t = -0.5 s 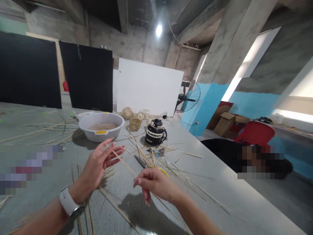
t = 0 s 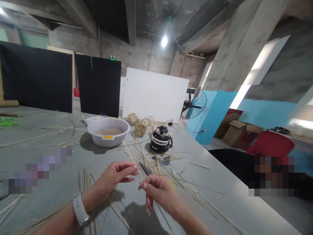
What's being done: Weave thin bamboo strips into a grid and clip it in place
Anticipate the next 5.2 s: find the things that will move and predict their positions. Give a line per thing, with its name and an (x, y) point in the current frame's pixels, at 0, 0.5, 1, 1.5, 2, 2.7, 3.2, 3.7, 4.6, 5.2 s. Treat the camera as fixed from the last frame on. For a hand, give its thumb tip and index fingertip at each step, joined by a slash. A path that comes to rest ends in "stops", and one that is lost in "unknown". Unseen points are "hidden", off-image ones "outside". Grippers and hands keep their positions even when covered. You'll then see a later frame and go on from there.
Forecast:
scissors with red and yellow handles: (151, 174) (151, 174) (151, 174) (151, 174) (151, 174) (151, 174) (154, 177) (154, 178) (145, 172) (144, 172)
thin bamboo strip: (141, 176) (139, 180) (138, 180) (138, 179) (138, 183) (137, 184) (133, 179) (134, 179) (138, 179) (133, 177)
left hand: (137, 167)/(140, 168) (138, 172)/(139, 176) (139, 171)/(139, 171) (137, 169)/(140, 168) (138, 170)/(136, 174) (140, 172)/(140, 174) (136, 165)/(135, 167) (135, 164)/(135, 167) (128, 155)/(128, 159) (119, 146)/(118, 151)
right hand: (140, 181)/(141, 190) (139, 183)/(135, 193) (138, 183)/(135, 197) (138, 183)/(135, 198) (137, 184)/(131, 201) (141, 180)/(137, 198) (160, 186)/(160, 181) (162, 188)/(158, 177) (137, 186)/(144, 172) (141, 178)/(142, 175)

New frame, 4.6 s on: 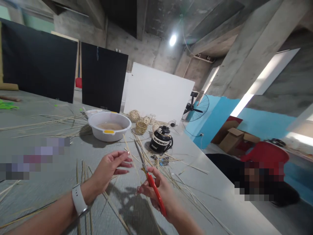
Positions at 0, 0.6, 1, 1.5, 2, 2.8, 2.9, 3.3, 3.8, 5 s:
scissors with red and yellow handles: (146, 171) (145, 172) (141, 179) (139, 186) (141, 183) (141, 182) stops
left hand: (130, 153)/(129, 156) (122, 142)/(120, 147) (120, 140)/(116, 147) (116, 141)/(114, 147) (117, 141)/(115, 145) (119, 140)/(116, 145) (119, 140)/(116, 145) (120, 140)/(117, 145) (120, 141)/(117, 145) (122, 143)/(118, 147)
right hand: (138, 185)/(145, 171) (143, 177)/(143, 174) (143, 182)/(137, 189) (134, 194)/(137, 195) (133, 193)/(141, 188) (132, 195)/(141, 187) (133, 194)/(142, 187) (133, 192)/(143, 187) stops

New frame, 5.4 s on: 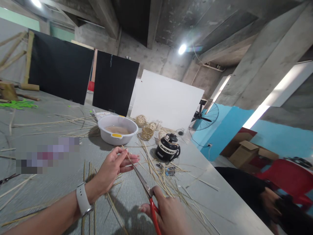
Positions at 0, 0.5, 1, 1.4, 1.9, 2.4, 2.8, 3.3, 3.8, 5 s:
left hand: (131, 149)/(126, 154) (132, 149)/(128, 155) (131, 150)/(128, 154) (132, 151)/(129, 157) (133, 152)/(130, 157) (135, 153)/(130, 158) (135, 154)/(131, 160) (136, 154)/(131, 161) (137, 157)/(133, 163) (133, 152)/(132, 160)

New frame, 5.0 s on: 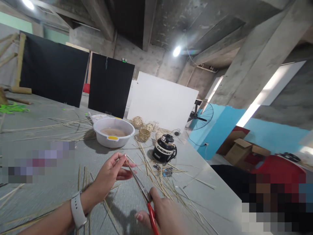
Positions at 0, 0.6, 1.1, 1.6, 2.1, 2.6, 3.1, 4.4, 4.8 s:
left hand: (129, 154)/(127, 162) (129, 155)/(127, 163) (131, 157)/(130, 166) (131, 158)/(129, 165) (133, 158)/(131, 164) (132, 159)/(132, 166) (132, 160)/(133, 167) (136, 166)/(135, 172) (136, 166)/(135, 172)
right hand: (134, 212)/(147, 204) (137, 208)/(146, 206) (136, 210)/(147, 206) (138, 206)/(146, 208) (137, 212)/(146, 206) (135, 209)/(146, 204) stops

